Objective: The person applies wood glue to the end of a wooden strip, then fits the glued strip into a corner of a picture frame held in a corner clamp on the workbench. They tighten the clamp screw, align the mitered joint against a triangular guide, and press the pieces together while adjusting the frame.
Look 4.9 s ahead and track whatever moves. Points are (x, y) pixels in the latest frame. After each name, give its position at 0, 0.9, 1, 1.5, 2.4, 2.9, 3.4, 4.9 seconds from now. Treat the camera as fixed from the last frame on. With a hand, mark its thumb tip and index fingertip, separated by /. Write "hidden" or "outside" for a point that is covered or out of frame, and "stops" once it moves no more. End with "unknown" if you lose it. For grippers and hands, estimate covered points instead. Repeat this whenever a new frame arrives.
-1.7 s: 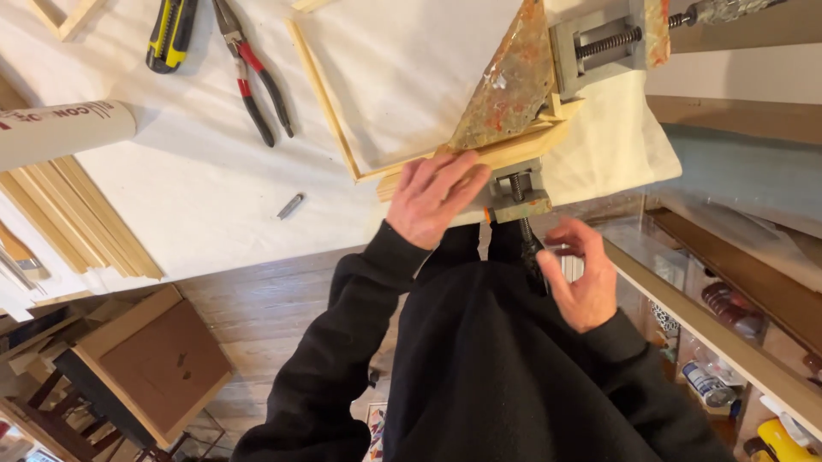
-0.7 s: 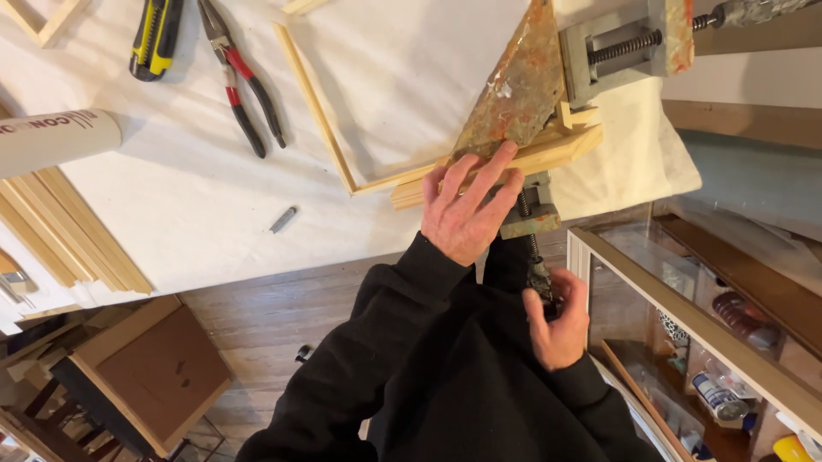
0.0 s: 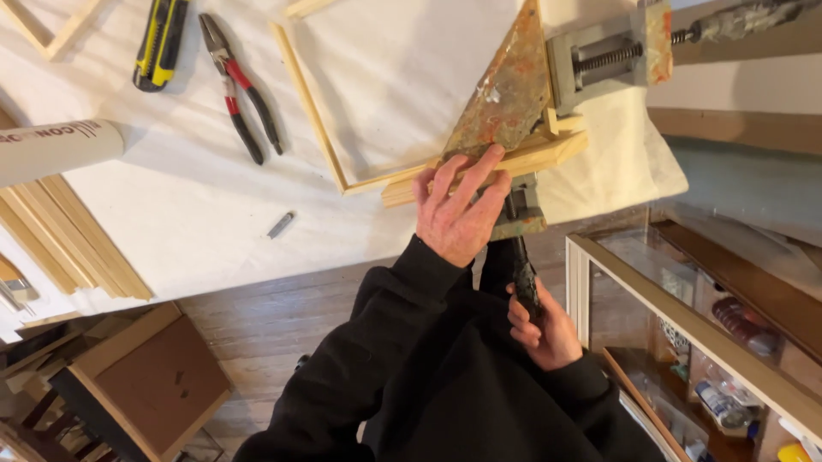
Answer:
dark clamp screw handle: (528, 290) (529, 271) (524, 274) hidden hidden hidden hidden hidden
dark clamp screw handle: (749, 19) (749, 19) (749, 19) hidden hidden hidden hidden (718, 15)
left hand: (492, 189)/(499, 177) (498, 188)/(501, 173) (506, 188)/(511, 167) (542, 183)/(555, 137) (542, 165)/(548, 121) stops
right hand: (540, 284)/(518, 290) (557, 280)/(545, 264) (590, 241)/(589, 222) outside outside outside outside (736, 7)/(732, 6)

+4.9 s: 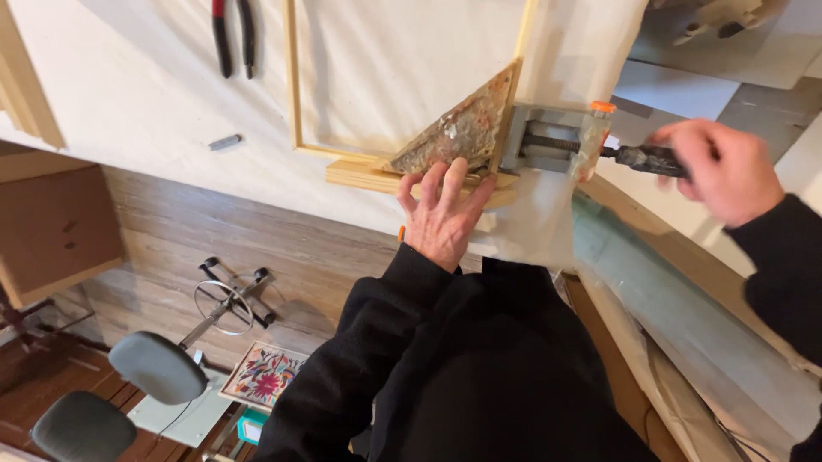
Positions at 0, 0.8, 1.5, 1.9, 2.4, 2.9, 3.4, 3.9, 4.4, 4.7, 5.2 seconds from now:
dark clamp screw handle: hidden hidden hidden hidden (434, 284) (440, 309) (447, 318) (455, 329) stops
dark clamp screw handle: (658, 160) (667, 168) (641, 163) (675, 162) (675, 162) hidden hidden hidden hidden hidden hidden
thin wooden picture frame: (406, 64) (406, 64) (406, 64) (406, 64) (406, 64) (406, 64) (406, 64) (428, 78) (440, 73) stops
thick mitered wooden strip: (419, 184) (419, 184) (419, 184) (419, 184) (419, 184) (419, 184) (444, 194) (433, 193) stops
left hand: (475, 208)/(493, 179) (476, 206)/(493, 181) (478, 210)/(494, 183) (475, 213)/(487, 175) (446, 219)/(467, 203) (444, 221)/(470, 209) (380, 177)/(402, 157) (365, 168)/(388, 161) (371, 169)/(391, 161) stops
right hand: (672, 160)/(671, 157) (668, 170)/(671, 155) (627, 168)/(655, 164) (606, 224)/(622, 216) (437, 286)/(425, 286) (432, 300)/(450, 296) (422, 225)/(502, 218) (434, 230)/(491, 218) stops

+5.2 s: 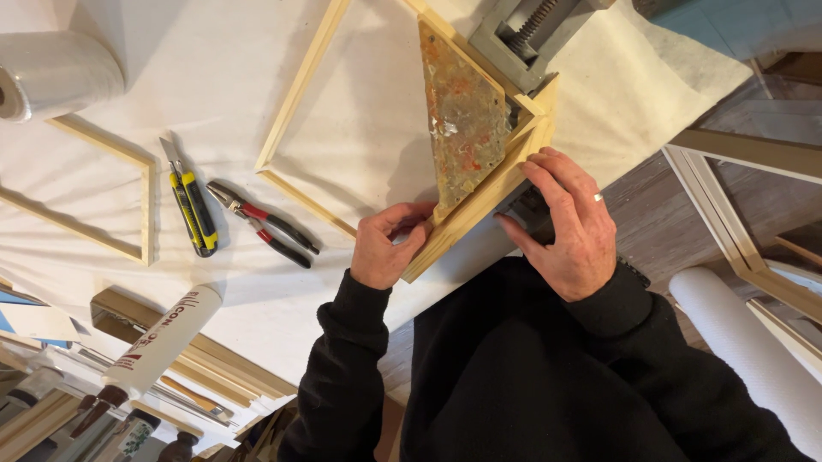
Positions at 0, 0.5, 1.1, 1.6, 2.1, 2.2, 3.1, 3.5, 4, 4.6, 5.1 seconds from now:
dark clamp screw handle: (632, 273) (632, 273) (632, 273) (622, 258) (613, 263) (609, 257) (603, 251) (592, 260) stops
thin wooden picture frame: (393, 115) (394, 111) (391, 114) (390, 111) (391, 113) (392, 111) (381, 105) (368, 151) stops
thick mitered wooden strip: (484, 193) (482, 194) (479, 196) (479, 192) (475, 191) (478, 188) (475, 185) (458, 205) stops
small gray strip of V-nails: (337, 317) (337, 317) (337, 317) (337, 317) (337, 317) (337, 317) (337, 317) (337, 317) (334, 360) (346, 401) (339, 409)
left hand: (424, 224)/(433, 207) (424, 224)/(429, 206) (423, 226)/(428, 207) (422, 225)/(427, 207) (420, 223)/(426, 206) (420, 223)/(426, 206) (418, 217)/(424, 198) (365, 308)/(342, 296) (349, 345)/(337, 341) (364, 385)/(369, 373) (367, 395)/(365, 392)
right hand: (506, 217)/(526, 165) (548, 124)/(584, 124) (645, 123)/(668, 124) (606, 268)/(623, 240) (618, 241)/(589, 264) (618, 249)/(595, 250) (622, 240)/(584, 254) (632, 253)/(639, 237) (373, 367)/(350, 350) (366, 392)/(343, 387) (368, 400)/(346, 398)

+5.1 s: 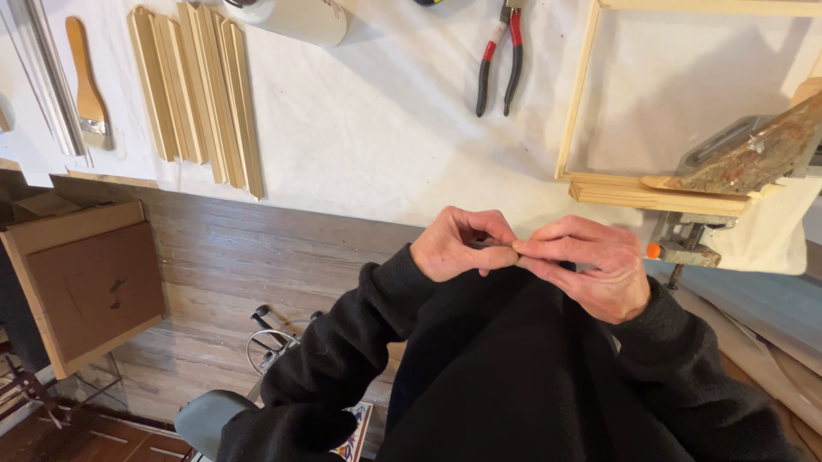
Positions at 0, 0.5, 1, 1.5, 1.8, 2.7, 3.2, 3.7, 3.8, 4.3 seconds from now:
small gray strip of V-nails: (509, 246) (540, 251) (467, 190) (469, 171) stops
tiny metal V-nail: hidden (565, 266) (718, 268) outside outside outside outside outside outside outside
left hand: (511, 257)/(515, 253) (527, 251)/(535, 247) (486, 200)/(488, 178) outside outside (818, 385)/outside outside outside outside outside
right hand: (528, 262)/(522, 243) (575, 270)/(579, 260) (742, 260)/(731, 269) outside outside outside outside outside outside outside

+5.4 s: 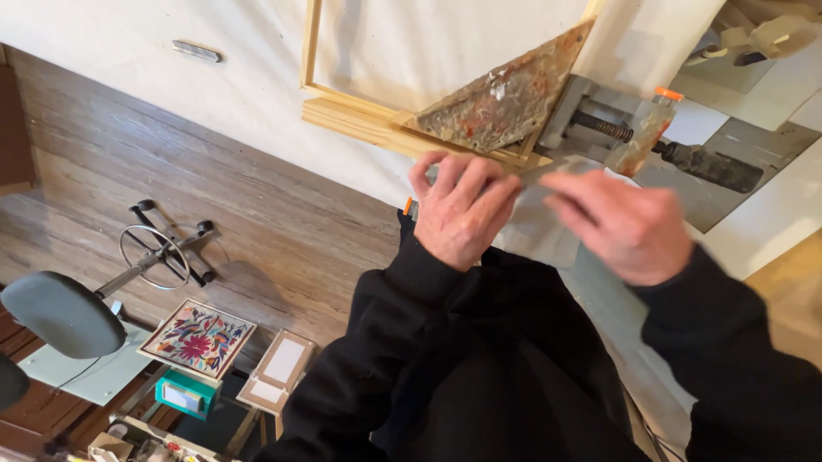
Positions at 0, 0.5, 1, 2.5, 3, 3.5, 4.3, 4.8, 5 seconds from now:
wooden-handled hammer: hidden hidden (805, 215) (575, 248) (607, 276) (693, 400) (579, 261) (562, 235) (584, 265)
left hand: (519, 200)/(522, 185) (509, 176)/(515, 160) (524, 174)/(523, 164) (506, 183)/(506, 174) (515, 184)/(512, 160) (511, 163)/(497, 74) (505, 164)/(511, 87) stops

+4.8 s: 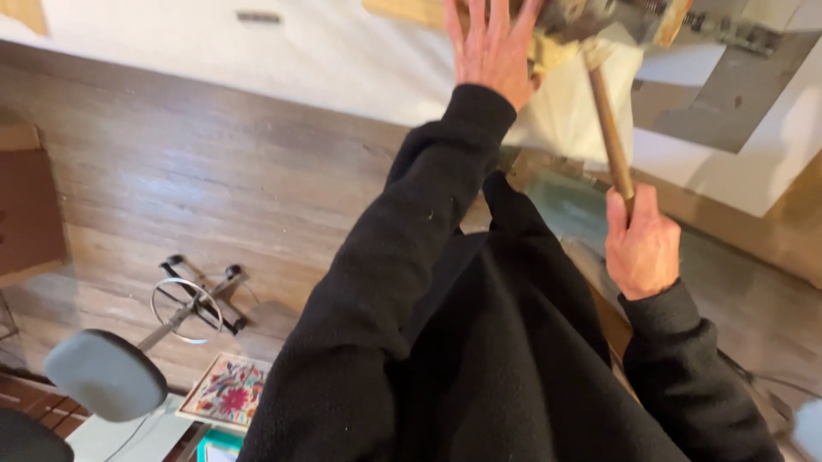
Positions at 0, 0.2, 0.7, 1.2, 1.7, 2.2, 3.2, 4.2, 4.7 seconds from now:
dark clamp screw handle: hidden hidden hidden hidden hidden hidden (462, 191) (489, 167) (478, 180)
dark clamp screw handle: (740, 35) (740, 35) (740, 35) (740, 35) (740, 35) (740, 35) (740, 35) (734, 58) (686, 61)
wooden-handled hammer: (606, 122) (638, 123) (608, 130) (649, 118) (753, 101) hidden hidden hidden hidden
left hand: (537, 78)/outside (541, 75)/outside (537, 75)/outside (538, 71)/outside (551, 99)/outside (540, 178)/(530, 131) (675, 330)/(680, 267) (497, 184)/(459, 154) (479, 185)/(468, 201)
right hand: (608, 204)/(624, 206) (630, 203)/(638, 200) (611, 205)/(624, 201) (634, 196)/(641, 197) (732, 190)/(719, 194) outside (715, 199)/(694, 89) (715, 63)/(760, 1) (671, 69)/(693, 55)

